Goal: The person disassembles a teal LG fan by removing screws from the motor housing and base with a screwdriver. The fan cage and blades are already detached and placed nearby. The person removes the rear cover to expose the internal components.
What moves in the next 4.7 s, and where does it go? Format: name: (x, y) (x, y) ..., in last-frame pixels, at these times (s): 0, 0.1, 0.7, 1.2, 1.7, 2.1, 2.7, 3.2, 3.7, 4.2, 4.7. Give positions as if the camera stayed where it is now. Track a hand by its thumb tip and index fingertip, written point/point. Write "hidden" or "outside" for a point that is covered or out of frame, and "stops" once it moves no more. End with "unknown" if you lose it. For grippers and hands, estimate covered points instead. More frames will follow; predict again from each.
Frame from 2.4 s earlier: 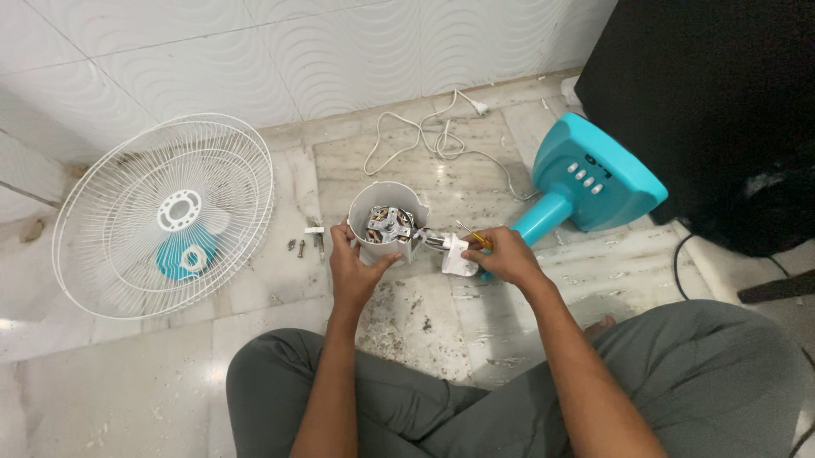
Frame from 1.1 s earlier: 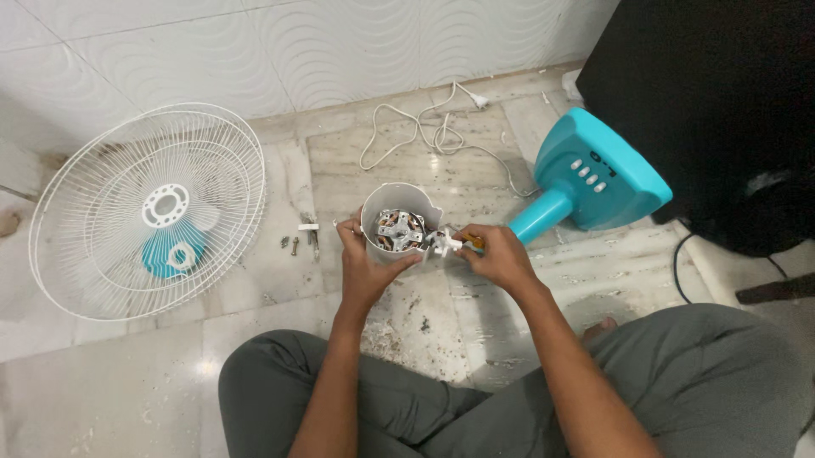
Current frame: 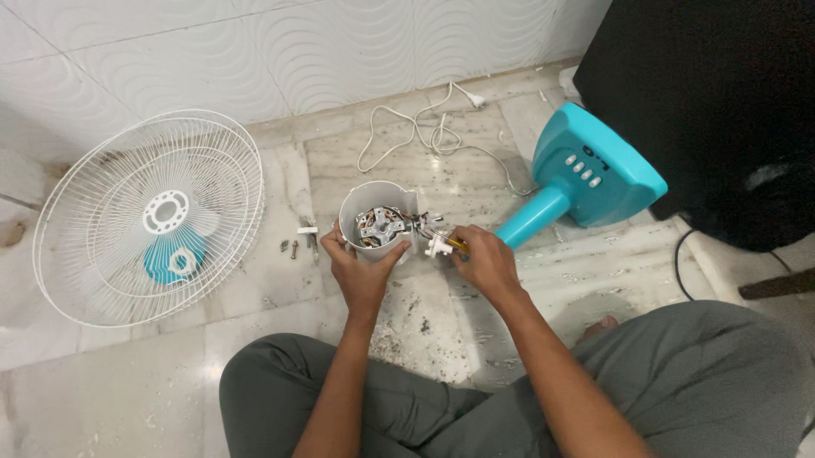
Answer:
white fan motor housing: (379, 221) (379, 222) (388, 226) (382, 226) (386, 224) (382, 219) (352, 179) stops
teal fan base with neck: (585, 176) (585, 176) (585, 176) (585, 176) (585, 176) (590, 177) (560, 200) stops
yellow-handled screwdriver: (455, 243) (459, 240) (456, 221) (453, 225) (493, 227) (488, 223) (480, 218) stops
left hand: (405, 240)/(351, 233) (405, 242)/(351, 234) (414, 249)/(358, 231) (405, 251)/(353, 230) (408, 251)/(356, 229) (404, 245)/(354, 228) (374, 202)/(328, 191) (315, 243)/(313, 251) (281, 291)/(281, 283) (286, 287)/(285, 278) (289, 277)/(290, 271)
right hand: (455, 255)/(454, 241) (452, 256)/(449, 239) (441, 233)/(436, 221) (440, 237)/(434, 223) (500, 251)/(486, 229) (527, 234)/(516, 222) (484, 234)/(492, 215) (480, 237)/(490, 216) (480, 238)/(488, 220) (479, 238)/(487, 217) (499, 224)/(487, 206)

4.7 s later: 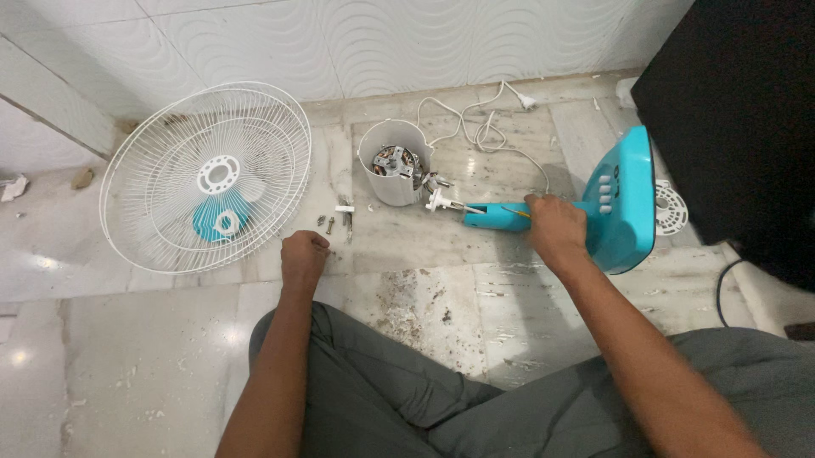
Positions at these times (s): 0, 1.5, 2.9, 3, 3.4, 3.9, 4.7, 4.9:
white fan motor housing: (395, 162) (401, 158) (402, 87) (398, 92) stops
teal fan base with neck: (607, 206) (581, 204) (502, 163) (502, 164) (498, 180) (494, 204) (515, 210) (503, 207)
yellow-handled screwdriver: (520, 214) (620, 169) (556, 149) (555, 150) (544, 160) (535, 195) (544, 200) (537, 199)
left hand: (325, 247)/(326, 241) (431, 190)/(371, 167) (413, 139)/(380, 114) (418, 135)/(383, 112) (485, 150)/(473, 137) (475, 192)/(468, 156) (517, 185)/(526, 159) (523, 177)/(540, 157)
right hand: (539, 222)/(529, 203) (626, 207)/(591, 156) (520, 182)/(538, 125) (518, 183)/(536, 125) (504, 184)/(539, 124) (506, 206)/(537, 180) (542, 205)/(543, 200) (539, 202)/(535, 201)

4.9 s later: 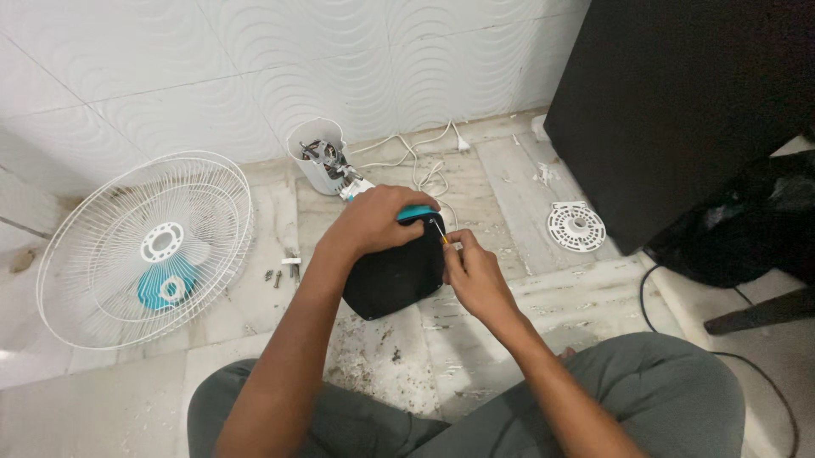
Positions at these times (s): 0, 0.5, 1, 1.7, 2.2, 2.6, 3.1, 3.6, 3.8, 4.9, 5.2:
yellow-handled screwdriver: (446, 242) (448, 241) (451, 243) (453, 244) (458, 250) (461, 257) (455, 250) (458, 262) (454, 257) (458, 257) (452, 245)

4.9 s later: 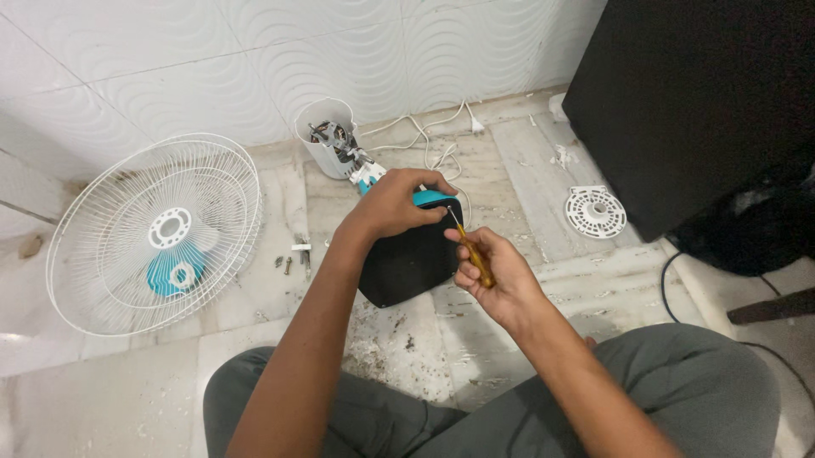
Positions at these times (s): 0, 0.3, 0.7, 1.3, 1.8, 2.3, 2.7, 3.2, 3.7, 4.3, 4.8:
yellow-handled screwdriver: (470, 246) (463, 233) (466, 238) (462, 233) (468, 237) (470, 242) (467, 238) (473, 244) (470, 238) (468, 238) (462, 226)
right hand: (468, 233)/(447, 235) (464, 243)/(462, 232) (466, 242)/(464, 222) (466, 238)/(451, 232) (463, 236)/(462, 213) (473, 234)/(458, 238) (459, 236)/(462, 224) (478, 232)/(457, 234) (463, 241)/(463, 224) (474, 233)/(458, 240) (467, 241)/(461, 220)

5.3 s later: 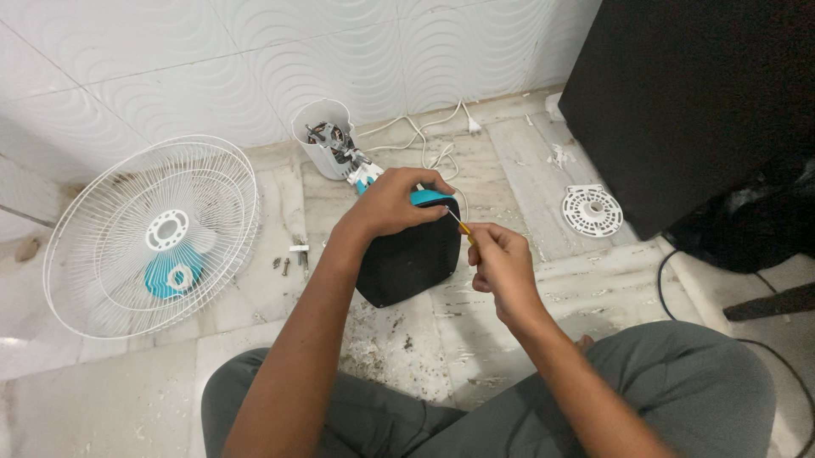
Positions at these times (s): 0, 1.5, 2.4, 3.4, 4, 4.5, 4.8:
yellow-handled screwdriver: (467, 232) (464, 227) (471, 236) (473, 234) (471, 249) (468, 233) (468, 235)
right hand: (476, 229)/(458, 231) (472, 246)/(465, 223) (470, 245)/(464, 223) (466, 242)/(466, 221) (472, 236)/(448, 236) (471, 247)/(462, 224) (472, 247)/(463, 223)

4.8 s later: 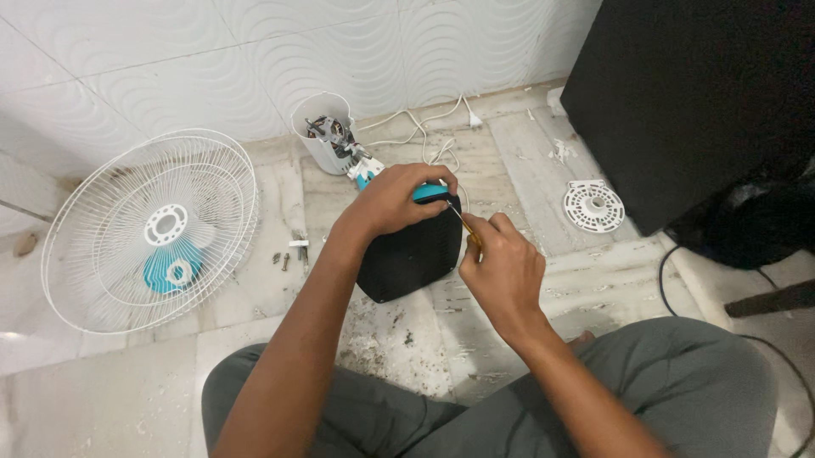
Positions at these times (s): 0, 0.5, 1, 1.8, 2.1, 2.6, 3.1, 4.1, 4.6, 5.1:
teal fan base with neck: (405, 242) (407, 241) (406, 241) (406, 241) (405, 240) (405, 242) (405, 242) (408, 239) (409, 242) (383, 242)
yellow-handled screwdriver: (470, 229) (468, 224) (475, 228) (480, 226) (491, 221) (485, 217) (538, 195) (547, 211) (544, 211) (430, 236)
left hand: (445, 209)/(452, 190) (445, 209)/(449, 199) (446, 208)/(451, 198) (446, 209)/(449, 199) (446, 211)/(447, 200) (448, 217)/(445, 200) (447, 216)/(443, 175) (443, 217)/(436, 192) (458, 196)/(439, 173) (327, 242)/(291, 219)
right hand: (473, 241)/(465, 217) (479, 224)/(469, 227) (473, 232)/(472, 218) (477, 232)/(483, 220) (462, 219)/(465, 211) (452, 209)/(456, 205) (510, 194)/(515, 186) (531, 217)/(535, 211) (523, 214)/(543, 210) (424, 243)/(430, 225)

